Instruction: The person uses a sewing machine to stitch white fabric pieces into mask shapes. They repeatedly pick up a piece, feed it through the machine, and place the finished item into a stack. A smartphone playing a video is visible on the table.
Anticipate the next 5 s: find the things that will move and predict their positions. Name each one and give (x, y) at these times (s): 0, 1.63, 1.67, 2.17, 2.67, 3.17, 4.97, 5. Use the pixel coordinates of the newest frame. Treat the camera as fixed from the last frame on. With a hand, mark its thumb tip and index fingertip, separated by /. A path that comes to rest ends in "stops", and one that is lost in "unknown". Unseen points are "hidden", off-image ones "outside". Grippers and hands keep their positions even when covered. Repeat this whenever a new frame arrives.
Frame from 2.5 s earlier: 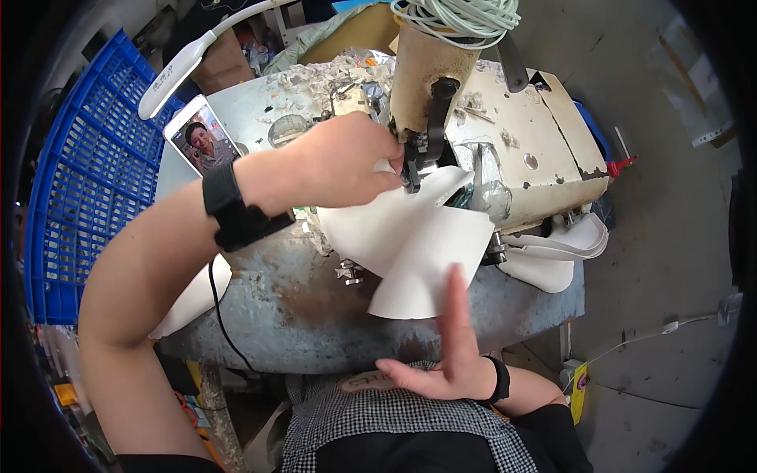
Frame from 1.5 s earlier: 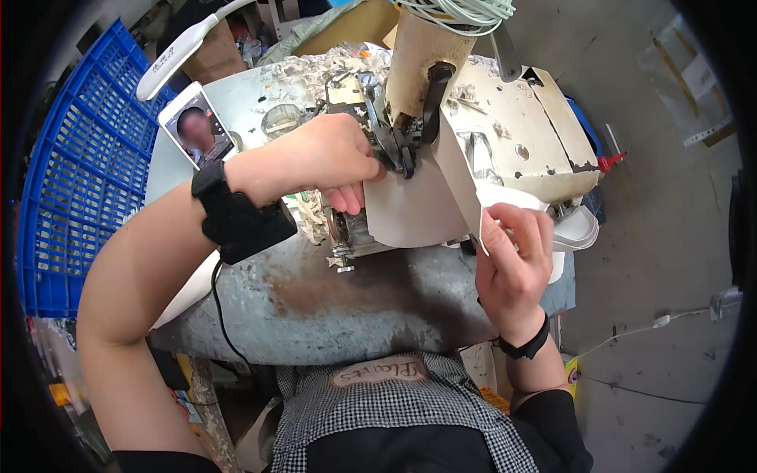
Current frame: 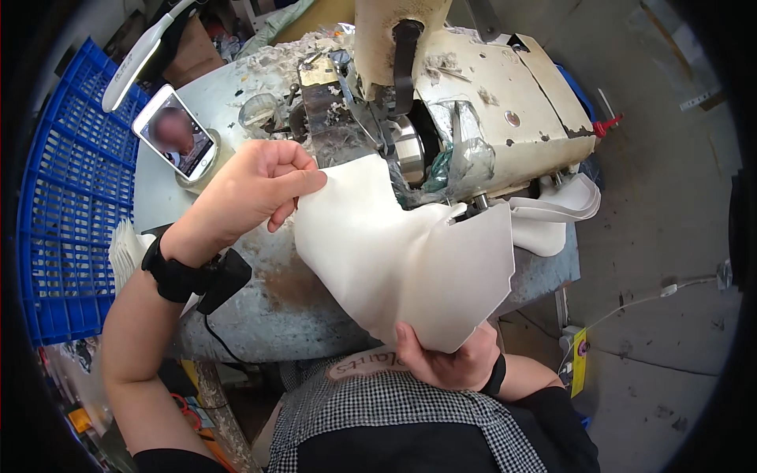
white fabric piece: (402, 254) (586, 248) (587, 249) (603, 262) (542, 223) hidden hidden hidden
left hand: (323, 177)/(312, 187) (563, 397)/(600, 317) (563, 397)/(600, 317) (501, 349)/(532, 300) (377, 306)/(388, 278) (159, 299)/(146, 281) (230, 299)/(214, 251) (239, 279)/(225, 224)
right hand: (396, 325)/(411, 320) (569, 297)/(548, 266) (567, 296)/(547, 266) (588, 293)/(594, 279) (546, 242)/(536, 250) outside (399, 289)/(375, 284) (408, 290)/(382, 288)

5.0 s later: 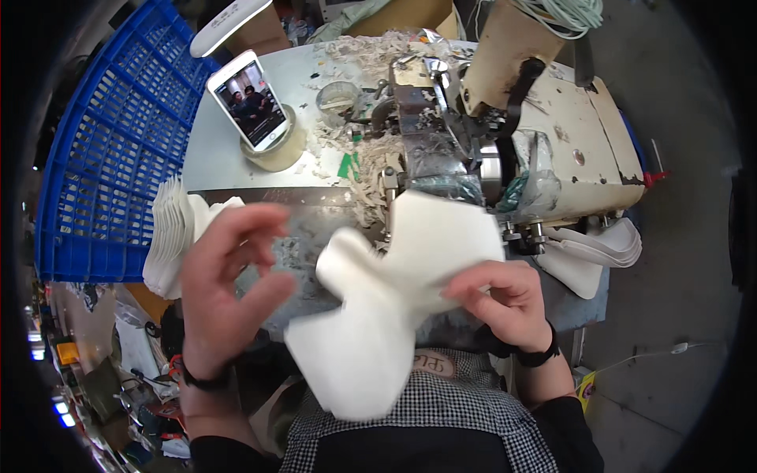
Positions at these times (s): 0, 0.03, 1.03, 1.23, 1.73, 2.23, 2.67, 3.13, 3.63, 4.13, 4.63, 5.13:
white fabric piece: (388, 298) (394, 307) (414, 259) (433, 256) (475, 254) (486, 284) (393, 227) (390, 202) (416, 201) (478, 212) (491, 204) (510, 197)
left hand: (300, 276)/(291, 224) (316, 258)/(310, 199) (425, 165)/(403, 170) (445, 165)/(421, 170) (462, 165)/(438, 174) (472, 247)/(468, 227) (407, 180)/(406, 170) (402, 155)/(401, 144) (430, 152)/(429, 141) (445, 155)/(437, 143) (439, 159)/(429, 152) (457, 167)/(435, 170)
right hand: (463, 298)/(443, 288) (470, 300)/(450, 294) (473, 246)/(466, 219) (492, 243)/(485, 216) (524, 230)/(517, 214) (550, 263)/(548, 260) (442, 301)/(441, 244) (408, 296)/(415, 215) (429, 281)/(443, 210) (485, 250)/(484, 222) (520, 234)/(510, 213) (556, 203)/(539, 190)

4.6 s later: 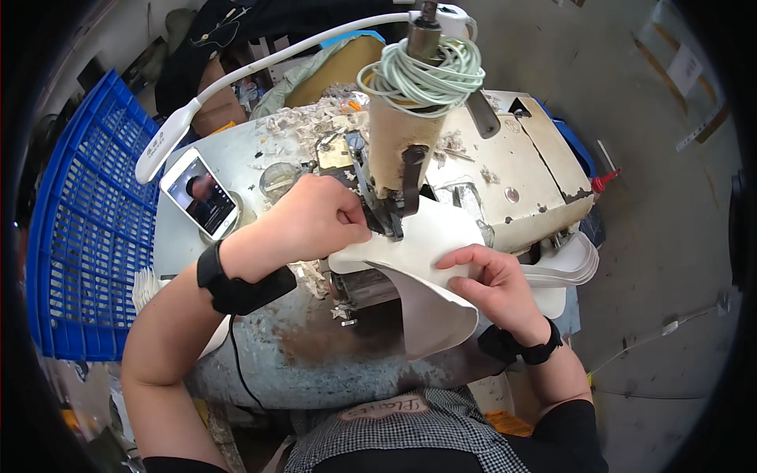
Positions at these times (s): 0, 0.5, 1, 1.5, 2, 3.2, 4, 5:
white fabric piece: (420, 266) (437, 256) (466, 236) (488, 244) (455, 308) (407, 302) (379, 317) (359, 294)
left hand: (362, 237)/(354, 230) (379, 241)/(362, 246) (397, 235)/(388, 250) (446, 262)/(400, 294) (425, 301)/(429, 300) (399, 277)/(379, 287) (352, 269)/(352, 257) (348, 223)/(345, 208)
right hand: (456, 285)/(441, 268) (487, 247)/(467, 240) (508, 216)/(500, 206) (533, 209)/(538, 210) (525, 320)/(523, 300) (458, 335)/(457, 308) (406, 438)/(389, 359) (363, 431)/(357, 324)

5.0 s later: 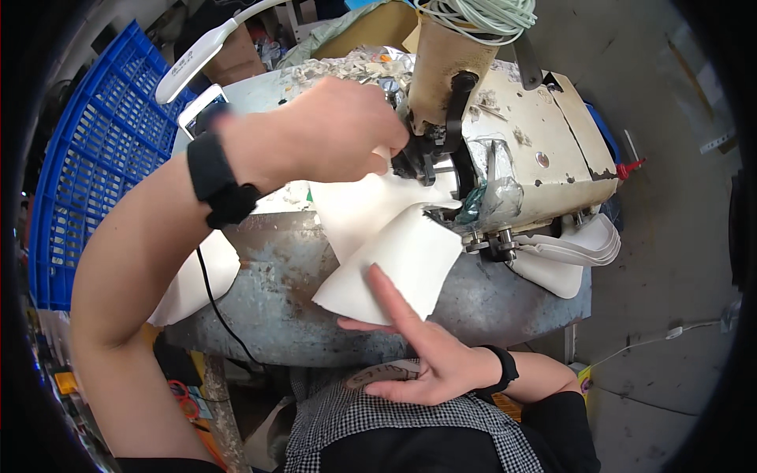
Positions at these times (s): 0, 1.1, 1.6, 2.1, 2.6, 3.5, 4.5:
white fabric piece: (384, 236) (470, 196) (545, 200) (472, 293) (443, 276) (605, 282) (582, 291)
left hand: (378, 163)/(376, 149) (415, 187)/(393, 203) (471, 250)/(468, 261) (393, 268)/(382, 269) (388, 211)/(367, 189) (540, 355)/(614, 334) (558, 295)/(586, 282)
right hand: (371, 392)/(379, 268) (542, 219)/(532, 196) (619, 249)/(629, 240) (489, 365)/(494, 345) (446, 348)/(451, 341) (573, 335)/(588, 307) (563, 307)/(570, 295)

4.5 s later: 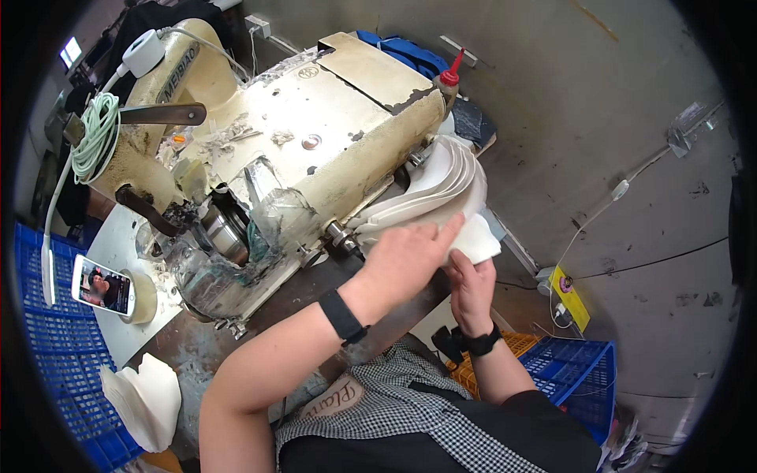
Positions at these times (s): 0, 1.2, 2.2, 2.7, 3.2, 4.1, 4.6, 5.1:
white fabric piece: hidden hidden (174, 390) (181, 375) (191, 376) (196, 377) (223, 389) (242, 352)
stack of white fabric pieces: (142, 400) (142, 400) (159, 395) (146, 403) (150, 405) (144, 409) (127, 399) (127, 399)
left hand: (430, 250)/(456, 217) (143, 379)/(118, 370) (171, 414)/(136, 405) (184, 411)/(140, 406) (192, 413)/(179, 400) (169, 421)/(154, 413) (209, 365)/(201, 345) (198, 311)/(194, 291)
right hand: (457, 250)/(461, 232) (378, 281)/(376, 278) (191, 390)/(191, 378) (194, 359)/(180, 319) (212, 358)/(190, 319) (218, 362)/(205, 349) (252, 336)/(247, 324) (270, 296)/(272, 285)

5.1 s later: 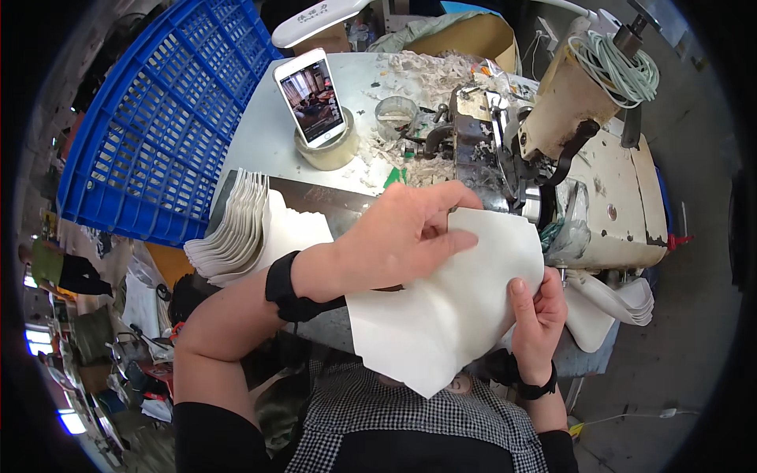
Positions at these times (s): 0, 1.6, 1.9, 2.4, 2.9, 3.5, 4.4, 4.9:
white fabric piece: (447, 302) (452, 284) (479, 285) (517, 306) (428, 265) (441, 224) (510, 251) (558, 235)
left hand: (467, 241)/(470, 219) (468, 200)/(450, 201) (489, 200)/(474, 198) (508, 279)/(509, 253) (451, 215)/(452, 204) (462, 170)/(461, 166) (486, 194)/(475, 183) (490, 199)/(469, 198)
right hand: (516, 285)/(517, 276) (513, 260)/(510, 257) (537, 257)/(534, 253) (575, 287)/(581, 264) (453, 341)/(460, 285) (427, 313)/(452, 239) (522, 276)/(523, 256) (572, 241)/(573, 218)

